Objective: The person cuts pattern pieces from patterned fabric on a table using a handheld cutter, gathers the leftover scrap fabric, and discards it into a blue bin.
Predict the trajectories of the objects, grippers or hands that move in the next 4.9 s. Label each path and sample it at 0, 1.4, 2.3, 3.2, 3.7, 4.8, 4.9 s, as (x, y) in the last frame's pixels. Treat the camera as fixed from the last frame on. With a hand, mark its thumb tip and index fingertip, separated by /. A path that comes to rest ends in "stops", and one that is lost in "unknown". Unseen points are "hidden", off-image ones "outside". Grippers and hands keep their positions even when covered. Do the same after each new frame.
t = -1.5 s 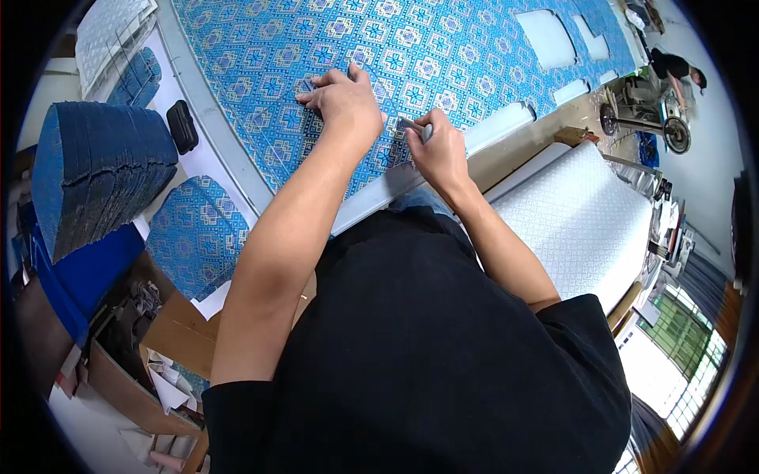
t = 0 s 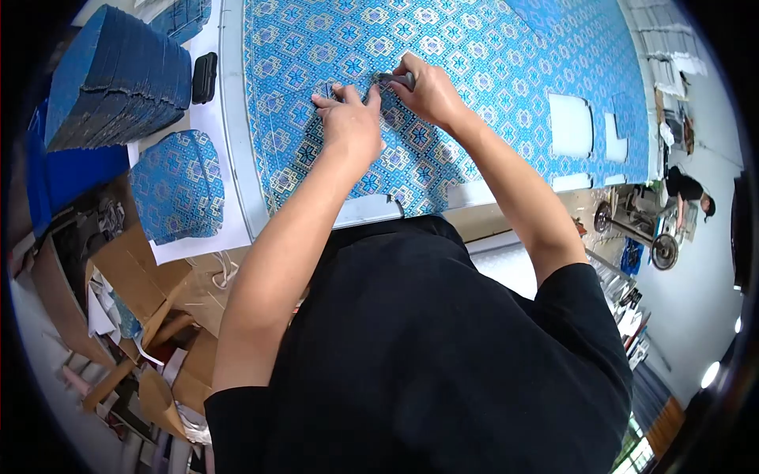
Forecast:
grey handheld cutter: (400, 79) (400, 67) (392, 89) (390, 80) (398, 71) (356, 64) (327, 70)
clear acrylic template: (350, 124) (355, 123) (340, 130) (339, 125) (341, 123) (333, 120) (331, 119)
left hand: (373, 138)/(369, 84) (373, 142)/(381, 96) (377, 141)/(379, 93) (375, 145)/(364, 94) (374, 142)/(346, 92) stops
right hand: (390, 86)/(400, 74) (396, 77)/(384, 73) (383, 90)/(396, 84) (380, 83)/(395, 77) (392, 79)/(393, 68) (358, 73)/(350, 64) (330, 78)/(321, 69)

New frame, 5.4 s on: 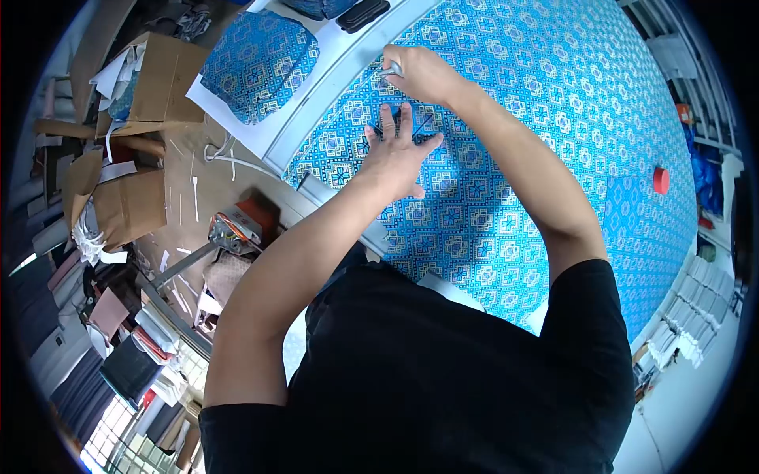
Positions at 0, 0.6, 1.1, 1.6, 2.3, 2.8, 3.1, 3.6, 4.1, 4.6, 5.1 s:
grey handheld cutter: (393, 70) (487, 167) (424, 223) (423, 222) (409, 218) (384, 200) (385, 200) (338, 154) (330, 149) (323, 160) (325, 149)
clear acrylic template: (401, 136) (392, 162) (383, 160) (380, 162) (383, 161) (377, 156) (393, 153) (389, 138) (394, 136) (383, 144) (382, 142)
left hand: (416, 192)/(438, 136) (391, 182)/(420, 121) (386, 176)/(422, 123) (385, 173)/(423, 121) (387, 174)/(423, 120) (384, 165)/(412, 115) (352, 138)/(402, 111) (368, 121)/(407, 116) (378, 116)/(408, 115) (353, 144)/(406, 121) (351, 137)/(393, 124)
right hand: (388, 78)/(387, 65) (469, 168)/(477, 163) (418, 227)/(420, 219) (420, 226)/(420, 219) (403, 220)/(407, 213) (379, 202)/(384, 189) (383, 201)/(386, 190) (340, 162)/(341, 143) (331, 156)/(337, 143) (319, 158)/(329, 160) (321, 146)/(334, 148)

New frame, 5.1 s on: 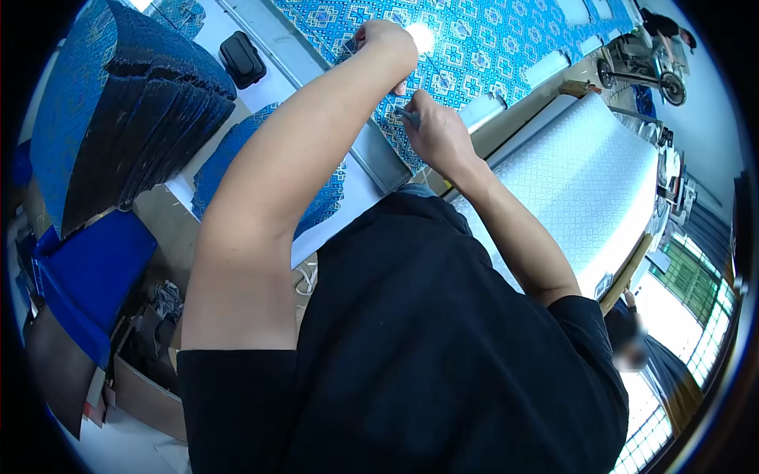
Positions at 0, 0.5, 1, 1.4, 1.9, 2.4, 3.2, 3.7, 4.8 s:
grey handheld cutter: (409, 116) (386, 87) (358, 52) (375, 55) (467, 62) (499, 14) (531, 24) (539, 20) (546, 18)
clear acrylic template: (421, 59) (414, 44) (407, 40) (411, 43) (447, 43) outside outside stops
cut blue patterned fabric piece: hidden hidden hidden (394, 50) (390, 64) (420, 49) (248, 154) (268, 177) (268, 177)
left hand: (396, 92)/(390, 52) (373, 61)/(375, 41) (366, 43)/(363, 25) (363, 44)/(355, 28) (356, 58)/(361, 37) (403, 42)/(362, 38) (238, 199)/(211, 197) (371, 86)/(349, 69) (521, 14)/outside
right hand: (404, 120)/(412, 106) (383, 94)/(394, 81) (355, 58)/(361, 39) (364, 64)/(369, 45) (459, 71)/(466, 47) (498, 22)/(501, 3) (525, 26)/(524, 12) (531, 23)/(534, 12) (535, 24)/(540, 14)

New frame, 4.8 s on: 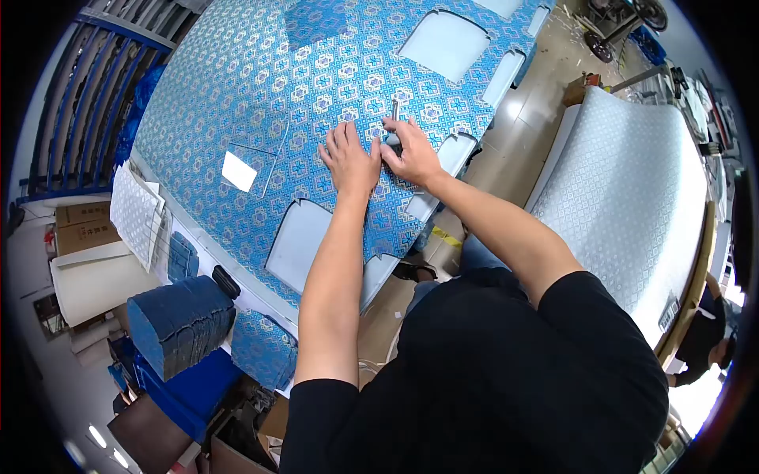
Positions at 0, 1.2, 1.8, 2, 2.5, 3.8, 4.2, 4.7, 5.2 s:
grey handheld cutter: (394, 126) (496, 8) (494, 7) (494, 7) (494, 3) (507, 0) stops
cut blue patterned fabric piece: (374, 160) (374, 160) (380, 154) (382, 147) (332, 113) outside outside (388, 15) (356, 112)
cut blue patterned fabric piece: (315, 20) (315, 20) (315, 20) (315, 20) (315, 20) outside outside outside (371, 94)
left hand: (374, 141)/(348, 123) (356, 136)/(347, 128) (354, 130)/(334, 125) (357, 124)/(341, 128) (320, 79)/(309, 89) outside outside (386, 9)/(367, 4) (322, 110)/(309, 107)
right hand: (383, 148)/(387, 127) (489, 16)/(491, 3) (489, 14)/(488, 3) (491, 15)/(490, 3) (492, 13)/outside (502, 14)/(502, 2) stops

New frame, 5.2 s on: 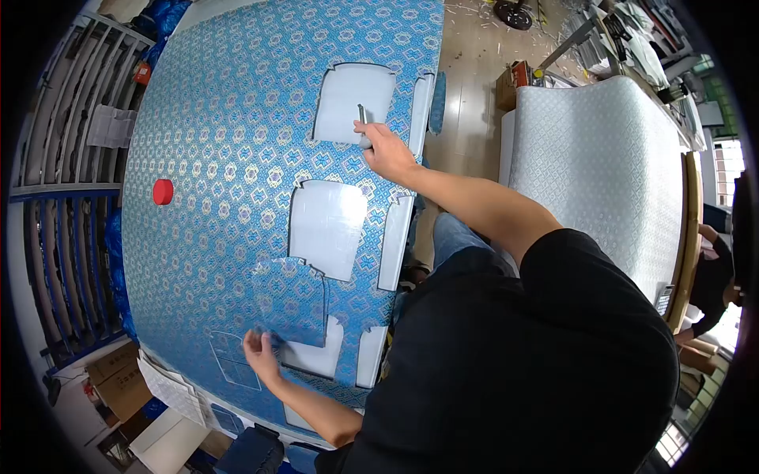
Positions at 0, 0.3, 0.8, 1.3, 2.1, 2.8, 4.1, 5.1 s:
grey handheld cutter: (363, 126) (371, 142) (444, 51) (443, 65) (403, 62) (395, 53) (406, 82) (296, 316)
cut blue patterned fabric piece: (288, 301) (290, 299) (290, 299) (290, 299) (290, 299) (290, 299) (295, 306) (345, 349)
cut blue patterned fabric piece: (288, 301) hidden hidden hidden hidden hidden hidden (349, 361)
left hand: (262, 336)/(252, 331) (273, 309)/(263, 307) (434, 99)/(420, 79) (433, 100)/(420, 73) (428, 98)/(416, 77) (416, 141)/(409, 149) (305, 334)/(297, 356) (337, 369)/(325, 370)
right hand: (370, 151)/(359, 130) (368, 154)/(360, 137) (434, 56)/(437, 52) (439, 71)/(438, 65) (398, 65)/(398, 59) (387, 52)/(390, 55) (404, 87)/(398, 82) (298, 321)/(297, 321)

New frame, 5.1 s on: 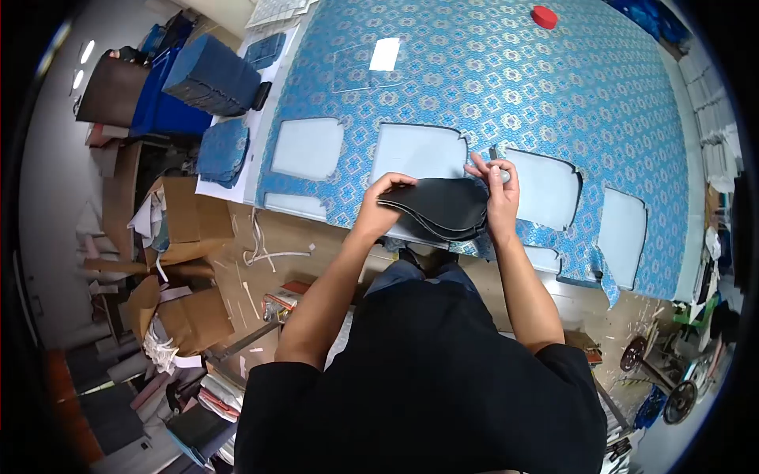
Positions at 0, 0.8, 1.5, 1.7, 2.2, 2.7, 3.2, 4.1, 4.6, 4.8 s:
grey handheld cutter: (498, 166) (466, 187) (470, 186) (476, 189) (517, 190) (516, 204) (523, 223) (499, 250) (524, 292) (523, 328)
large blue patterned fabric sheet: (498, 83) (498, 83) (498, 83) (498, 83) (480, 109) (523, 102) (493, 91) (492, 112) (523, 120) (523, 120)
cut blue patterned fabric piece: (436, 207) (209, 146) (228, 149) (226, 140) stops
cut blue patterned fabric piece: (436, 216) (195, 148) hidden hidden hidden hidden hidden hidden hidden hidden
left hand: (413, 198)/(415, 184) (171, 143)/(166, 128) (243, 154)/(223, 137) (263, 156)/(248, 136) (358, 146)/(343, 135) (352, 144)/(344, 155) (343, 159)/(338, 171) (330, 201)/(328, 200) (377, 188)/(376, 183) (433, 199)/(434, 195)
right hand: (494, 167)/(489, 165) (455, 188)/(459, 182) (456, 188)/(461, 179) (460, 190)/(469, 181) (487, 190)/(507, 189) (492, 199)/(506, 200) (495, 216)/(511, 219) (478, 253)/(487, 255) (507, 291)/(514, 293) (509, 322)/(515, 325)

